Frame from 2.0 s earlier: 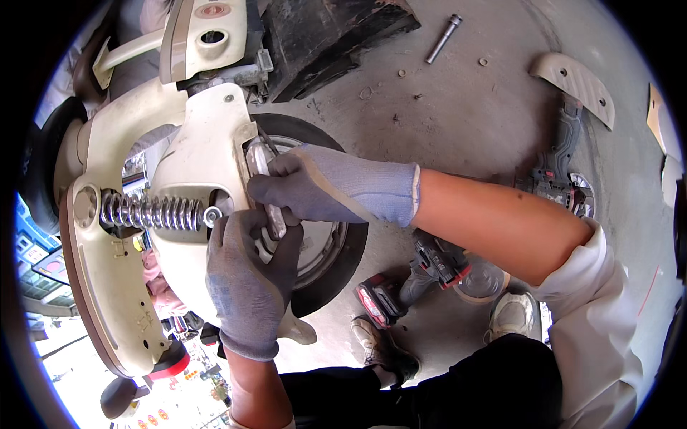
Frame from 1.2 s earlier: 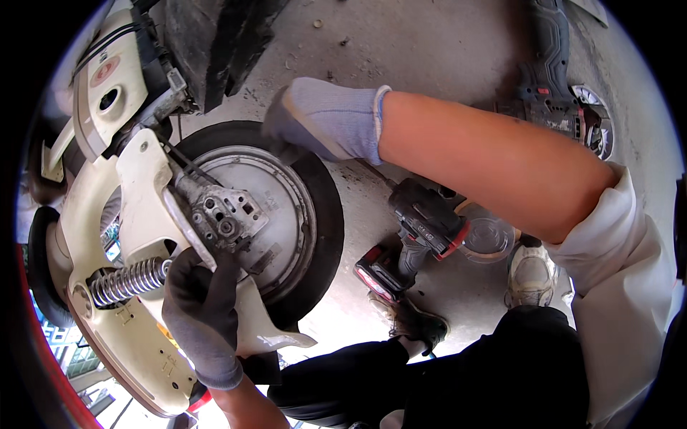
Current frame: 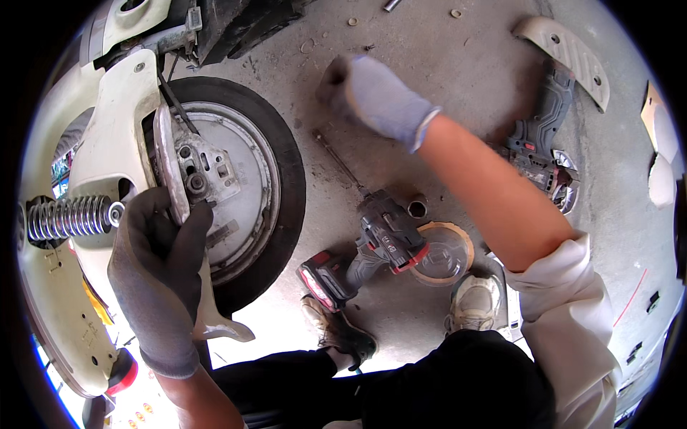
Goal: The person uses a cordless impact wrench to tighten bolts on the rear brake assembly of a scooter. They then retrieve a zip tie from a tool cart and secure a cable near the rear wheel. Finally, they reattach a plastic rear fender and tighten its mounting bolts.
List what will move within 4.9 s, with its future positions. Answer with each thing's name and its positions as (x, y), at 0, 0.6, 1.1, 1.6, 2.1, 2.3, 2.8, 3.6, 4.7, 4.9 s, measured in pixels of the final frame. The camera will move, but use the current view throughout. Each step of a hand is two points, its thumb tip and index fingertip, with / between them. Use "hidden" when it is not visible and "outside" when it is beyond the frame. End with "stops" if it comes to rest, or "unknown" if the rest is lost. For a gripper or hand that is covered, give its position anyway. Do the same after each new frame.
black and red cordless impact wrench: (374, 249) (374, 249) (374, 249) (374, 249) (374, 249) (374, 249) (374, 249) (374, 249) (385, 225) (393, 235)
long steel socket extension: (338, 161) (338, 161) (338, 161) (338, 161) (371, 184) (370, 190) (365, 194) (382, 190) (336, 155) (321, 160)
left hand: (193, 217)/(174, 205) (192, 211)/(175, 205) (187, 218)/(173, 208) (188, 212)/(177, 201) (195, 214)/(179, 204) (194, 220)/(175, 211) (196, 221)/(174, 212) (200, 202)/(183, 193) (199, 213)/(175, 204) (197, 221)/(177, 210)
right hand: (321, 93)/(333, 89) (279, 152)/(288, 151) (267, 164)/(263, 172) (313, 143)/(308, 155) (347, 131)/(335, 141) (342, 133)/(333, 143) (339, 137)/(329, 151) (452, 296)/(451, 264) (370, 242)/(369, 246) (383, 269)/(379, 265)

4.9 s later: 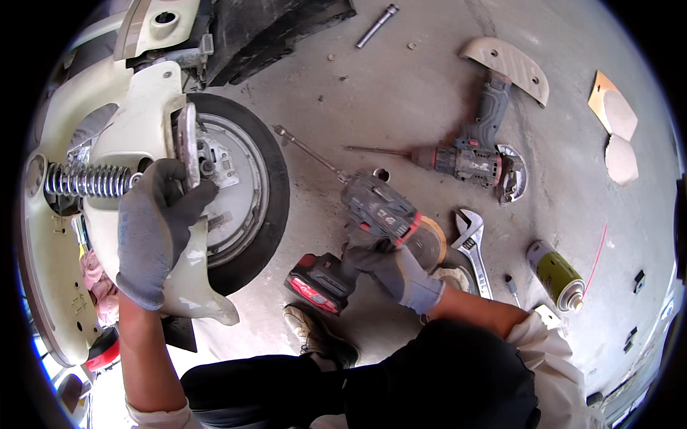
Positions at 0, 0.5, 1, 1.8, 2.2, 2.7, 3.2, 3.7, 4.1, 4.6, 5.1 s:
black and red cordless impact wrench: (367, 227) (427, 118) (374, 102) (353, 89) (351, 83) (312, 31) (319, 23) (421, 46) (616, 228) (611, 238) (607, 212)
long steel socket extension: (309, 152) (269, 76) (234, 103) (221, 108) (221, 107) (193, 111) (195, 104) (252, 61) (570, 12) (562, 39) (563, 44)
gray cordless drill with long bit: (476, 145) (476, 145) (476, 145) (476, 145) (476, 145) (476, 145) (476, 145) (479, 143) (482, 142) (434, 79) (466, 134)
left hand: (206, 188)/(190, 180) (198, 194)/(183, 185) (208, 189)/(188, 182) (210, 190)/(188, 181) (208, 192)/(187, 182) (206, 190)/(185, 184) (208, 184)/(184, 178) (224, 202)/(196, 183) (456, 170)/(458, 133) (407, 104)/(415, 70) (470, 54)/(468, 52)
right hand: (359, 259)/(355, 255) (413, 159)/(391, 161) (383, 156)/(374, 144) (388, 137)/(382, 140) (382, 127)/(367, 128) (338, 64)/(327, 52) (337, 62)/(338, 57) (442, 63)/(416, 60) (635, 227)/(607, 165) (612, 242)/(595, 190) (588, 231)/(577, 188)

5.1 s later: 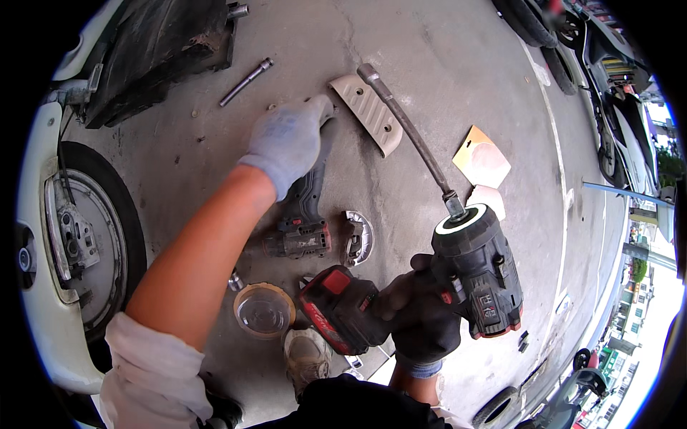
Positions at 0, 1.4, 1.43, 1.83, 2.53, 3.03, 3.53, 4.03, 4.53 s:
black and red cordless impact wrench: (442, 290) (332, 306) (332, 305) (295, 314) (294, 282) (285, 267) (225, 240) (198, 236) (166, 186)
long steel socket extension: (411, 131) (193, 251) (192, 251) (172, 260) (165, 255) (147, 226) (115, 234) (98, 247) (73, 236)
left hand: (321, 120)/(321, 117) (136, 243)/(143, 229) (135, 243)/(142, 228) (124, 243)/(135, 222) (98, 255)/(113, 231) (74, 297)/(65, 267) (62, 279)/(54, 202) (61, 275)/(53, 203) (68, 278)/(58, 203)
right hand: (426, 301)/(416, 258) (316, 342)/(312, 309) (315, 342)/(310, 309) (292, 352)/(283, 314) (291, 318)/(284, 311) (281, 296)/(268, 295) (217, 274)/(201, 268) (199, 273)/(178, 262) (186, 249)/(169, 236)

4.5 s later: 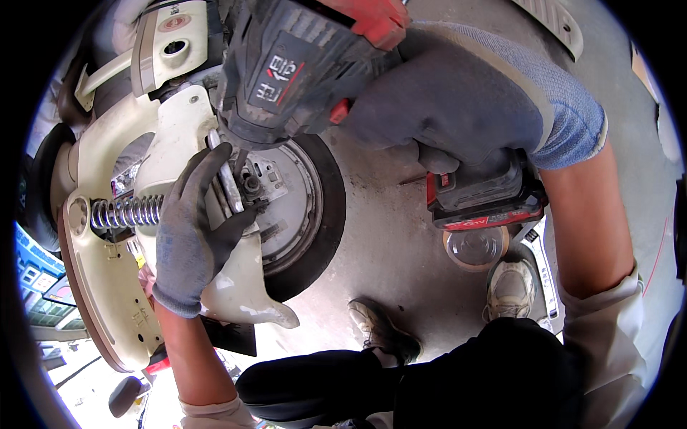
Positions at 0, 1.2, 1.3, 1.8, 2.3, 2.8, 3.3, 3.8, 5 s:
black and red cordless impact wrench: (349, 91) (356, 108) (352, 94) (354, 73) (348, 72) (380, 50) (334, 34) (322, 38) (505, 203)
long steel socket extension: (239, 163) (244, 176) (246, 170) (245, 161) (243, 164) (255, 142) (228, 139) (228, 145) (381, 144)
left hand: (242, 220)/(221, 156) (318, 235)/(318, 215) (279, 197)/(306, 171) (245, 178)/(249, 148) (242, 175)/(238, 142) (261, 154)/(263, 132) (233, 155)/(234, 143) (228, 157)/(231, 119) (384, 143)/(415, 128)
right hand: (386, 152)/(363, 142) (399, 134)/(357, 110) (402, 133)/(358, 101) (391, 120)/(361, 89) (393, 114)/(342, 74) (403, 81)/(373, 50) (351, 73)/(331, 59) (362, 75)/(319, 54) (490, 232)/(481, 212)

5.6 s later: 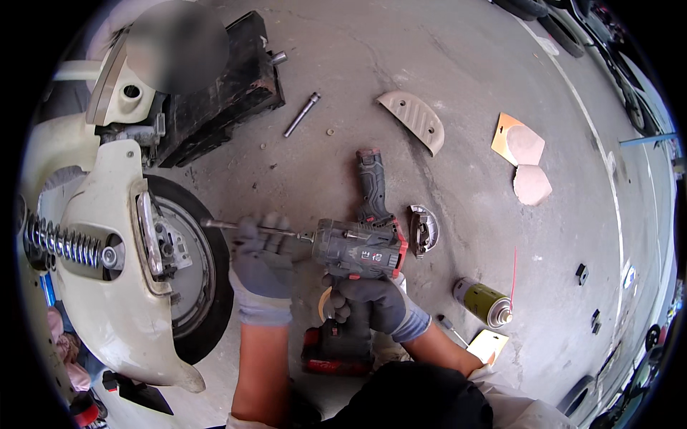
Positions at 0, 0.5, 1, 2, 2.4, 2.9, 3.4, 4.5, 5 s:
black and red cordless impact wrench: (354, 277) (389, 128) (313, 74) (330, 71) (333, 72) (330, 71) (339, 76) (325, 120) (312, 211)
long steel socket extension: (255, 228) (156, 174) hidden hidden hidden hidden hidden hidden hidden
left hand: (240, 226)/(252, 213) (170, 196)/(175, 202) (82, 372)/(70, 361) (89, 367)/(77, 357) (89, 365)/(77, 355) (90, 370)/(81, 357) (92, 350)/(77, 346) stops
right hand: (347, 287)/(332, 278) (371, 89)/(357, 98) (302, 54)/(297, 68) (316, 52)/(316, 68) (318, 53)/(317, 67) (315, 53)/(314, 67) (318, 67)/(323, 74) (315, 118)/(314, 121) (267, 70)/(286, 83)

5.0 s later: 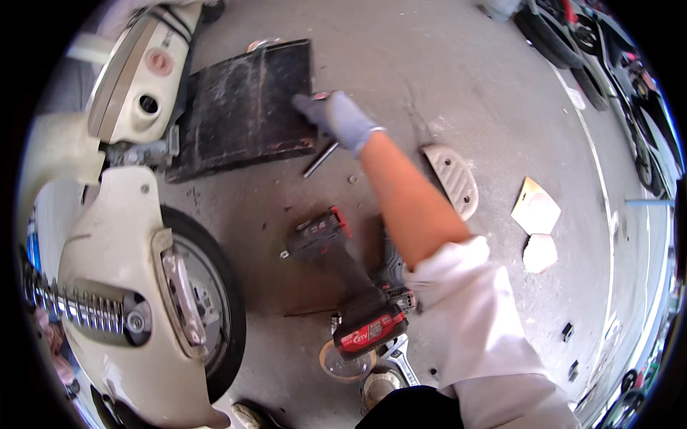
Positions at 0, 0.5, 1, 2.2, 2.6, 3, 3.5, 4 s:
long steel socket extension: hidden hidden hidden hidden hidden (290, 363) (280, 391) (207, 362)
worn black rectangular box: (247, 109) (307, 68) (556, 133) (552, 76) stops
left hand: (111, 402)/(90, 386) (117, 416)/(97, 394) (122, 412)/(102, 400) (107, 415)/(98, 400) (203, 426)/(180, 396) (285, 373)/(286, 366) (269, 397)/(265, 386) (201, 370)/(205, 363)
right hand: (296, 103)/(314, 118) (374, 49)/(372, 63) (569, 153)/(551, 149) (468, 92)/(464, 97) (395, 151)/(405, 142) (483, 206)/(503, 189) (337, 426)/(366, 409) (354, 377)/(380, 367)

